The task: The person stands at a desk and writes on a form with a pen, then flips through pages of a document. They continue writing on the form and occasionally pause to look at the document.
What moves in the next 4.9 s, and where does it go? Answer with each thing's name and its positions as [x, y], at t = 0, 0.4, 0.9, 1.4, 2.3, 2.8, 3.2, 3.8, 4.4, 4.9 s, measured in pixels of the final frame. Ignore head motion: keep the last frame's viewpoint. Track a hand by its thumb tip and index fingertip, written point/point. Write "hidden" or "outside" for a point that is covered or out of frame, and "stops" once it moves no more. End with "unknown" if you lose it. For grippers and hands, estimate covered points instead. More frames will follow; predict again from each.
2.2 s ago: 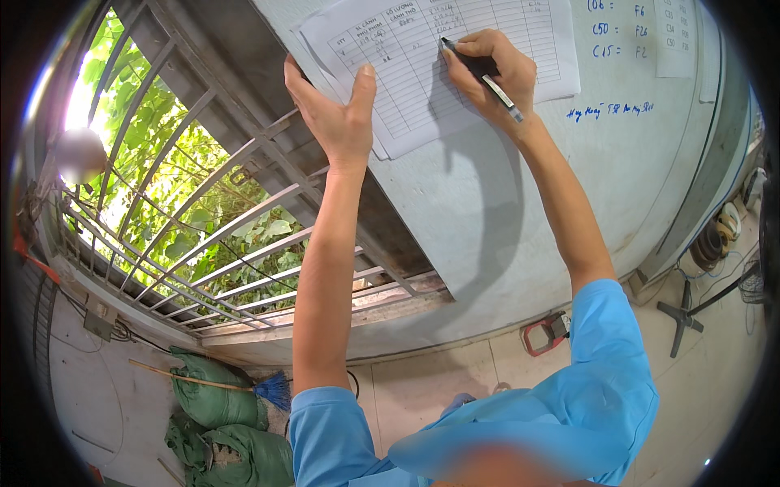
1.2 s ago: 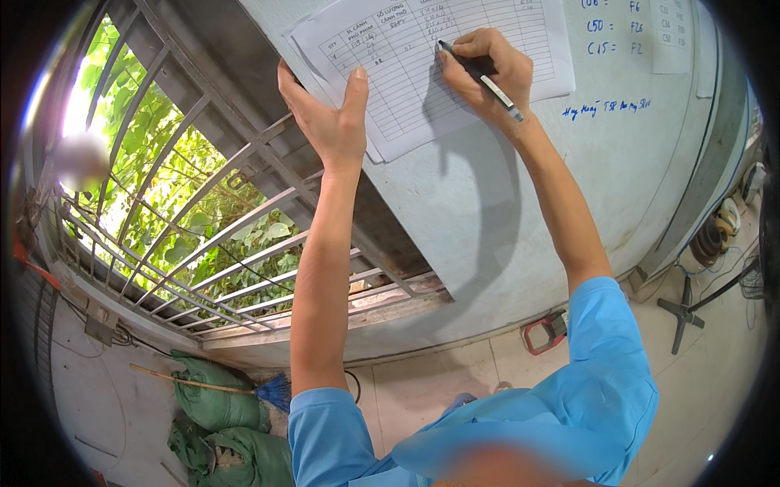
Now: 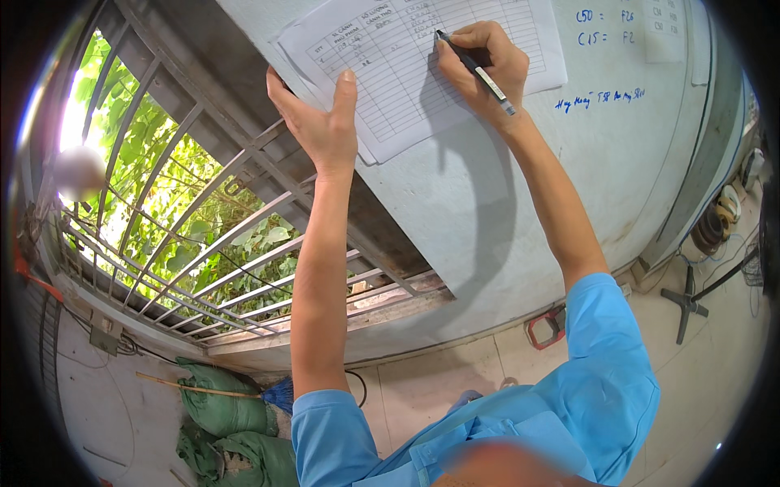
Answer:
black pen: [477, 72] [481, 73] [496, 68] [492, 108] [456, 93] [456, 89] [451, 89] [458, 92] [451, 96] [465, 107]
left hand: [351, 73]/[277, 61] [350, 74]/[277, 62] [350, 76]/[277, 61] [315, 73]/[274, 60] [340, 59]/[275, 63] [341, 61]/[294, 60] [342, 61]/[295, 61] [343, 60]/[294, 61] stops
right hand: [439, 45]/[458, 46] [443, 44]/[463, 46] [456, 40]/[475, 40] [474, 109]/[470, 86] [443, 99]/[427, 81] [442, 97]/[428, 78] [441, 97]/[426, 75] [447, 104]/[433, 87] [444, 105]/[426, 82] [457, 140]/[443, 91]

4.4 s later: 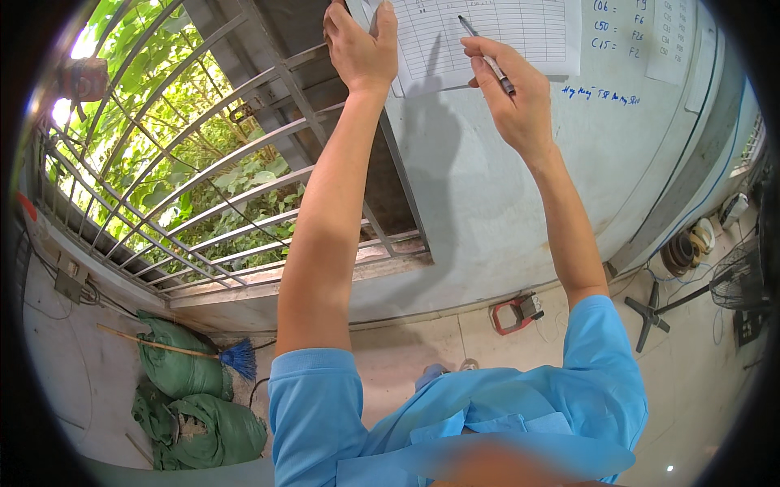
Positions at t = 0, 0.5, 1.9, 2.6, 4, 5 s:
black pen: [486, 55] [504, 60] [553, 174] [546, 117] [566, 141] [576, 133]
right hand: [479, 60]/[467, 39] [491, 84]/[489, 44] [508, 219]/[540, 163] [524, 107]/[530, 79] [538, 131]/[545, 98] [552, 126]/[567, 94]

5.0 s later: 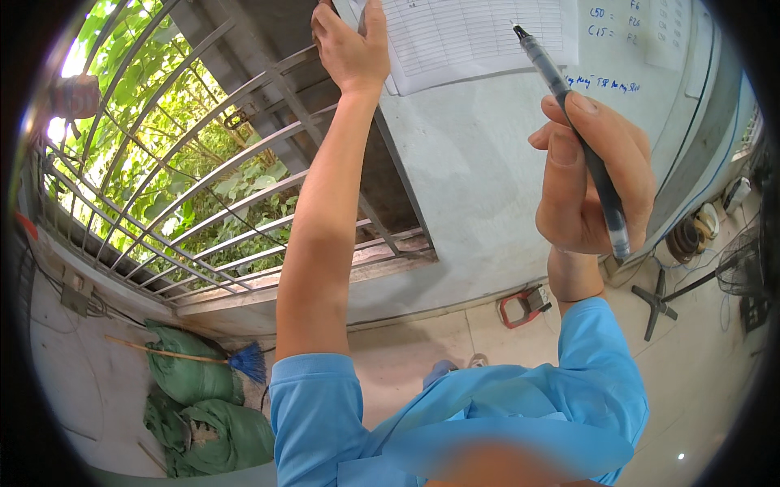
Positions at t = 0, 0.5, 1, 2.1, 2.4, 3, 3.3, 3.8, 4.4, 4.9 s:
black pen: [578, 128] [560, 184] [670, 306] hidden hidden hidden hidden hidden hidden hidden
left hand: [377, 5]/[328, 0] [375, 7]/[326, 2] [369, 5]/[320, 3] [374, 4]/outside [374, 6]/outside [371, 5]/outside [363, 6]/outside [463, 214]/[457, 162] [469, 421]/[492, 441] unknown
right hand: [552, 120]/[567, 87] [547, 207]/[541, 184] [647, 407]/[636, 342] [519, 350]/[521, 353] [520, 353]/[522, 352] [534, 360]/[531, 359] [532, 362]/[530, 361] [546, 370]/[546, 367] [539, 372]/[539, 369] [581, 369]/[586, 369]

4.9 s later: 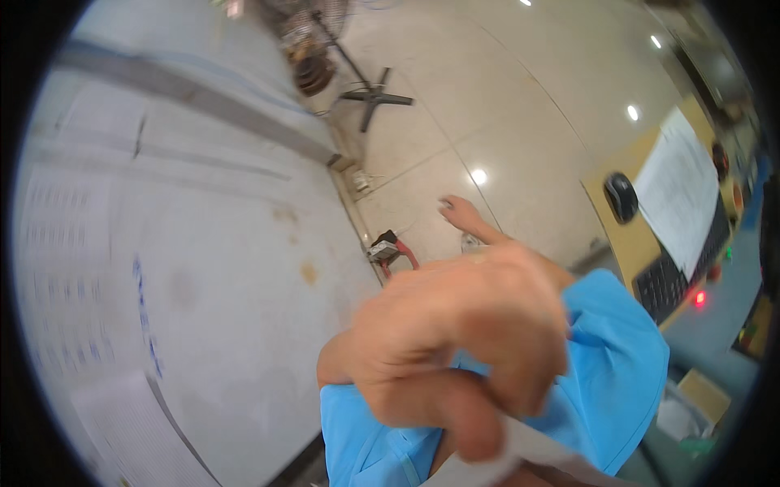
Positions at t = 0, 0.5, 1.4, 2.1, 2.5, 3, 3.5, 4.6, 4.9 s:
black pen: hidden [504, 117] [657, 183] [653, 168] [653, 159] [652, 168] [664, 172] [636, 159] [632, 163]
printed document with binder clip and slips: hidden [675, 155] [675, 155] [675, 168] [690, 153] [693, 183] [676, 157] [673, 170] [680, 166]
loose printed sheets: [678, 189] [678, 189] [678, 189] [686, 203] [697, 180] [694, 192] [696, 185] [681, 192] [679, 198]
left hand: [454, 460]/[477, 409] [527, 3]/[565, 61] [673, 121]/[679, 124] [689, 142]/[689, 153] [697, 131]/[700, 151] [695, 159]/[691, 178] [692, 141]/[691, 161] [672, 150]/[693, 152] [672, 137]/[686, 141]
right hand: [440, 210]/[440, 200] [493, 106]/[488, 113] [649, 168]/[668, 185] [642, 160]/[664, 179] [645, 157]/[668, 170] [647, 167]/[672, 181] [665, 171]/[677, 179] [633, 155]/[647, 166] [629, 159]/[643, 170]

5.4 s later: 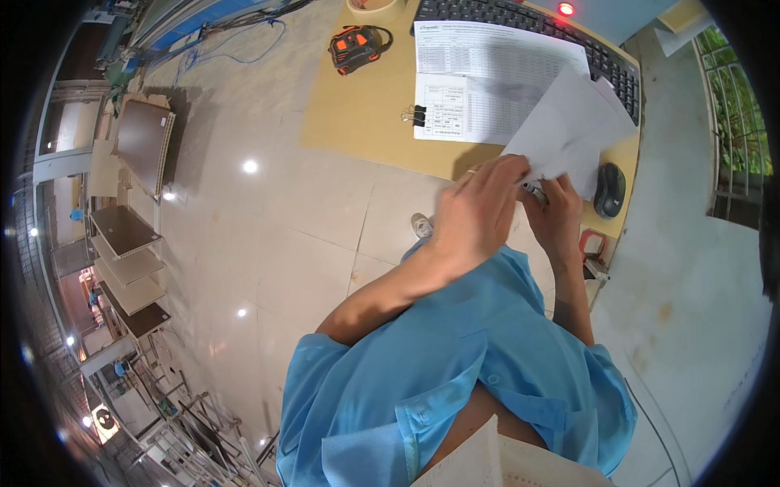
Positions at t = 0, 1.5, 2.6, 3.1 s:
black pen: [535, 190] hidden [591, 128] [573, 112]
printed document with binder clip and slips: [494, 83] [494, 83] [505, 82] [447, 120]
loose printed sheets: [568, 131] [610, 302] hidden [543, 126]
left hand: [511, 184]/[520, 165] [508, 240]/[496, 240] [437, 101]/[414, 86] [376, 151]/[378, 130]
right hand: [525, 191]/[526, 165] [660, 168]/[668, 159] [574, 133]/[593, 119] [565, 120]/[573, 96]

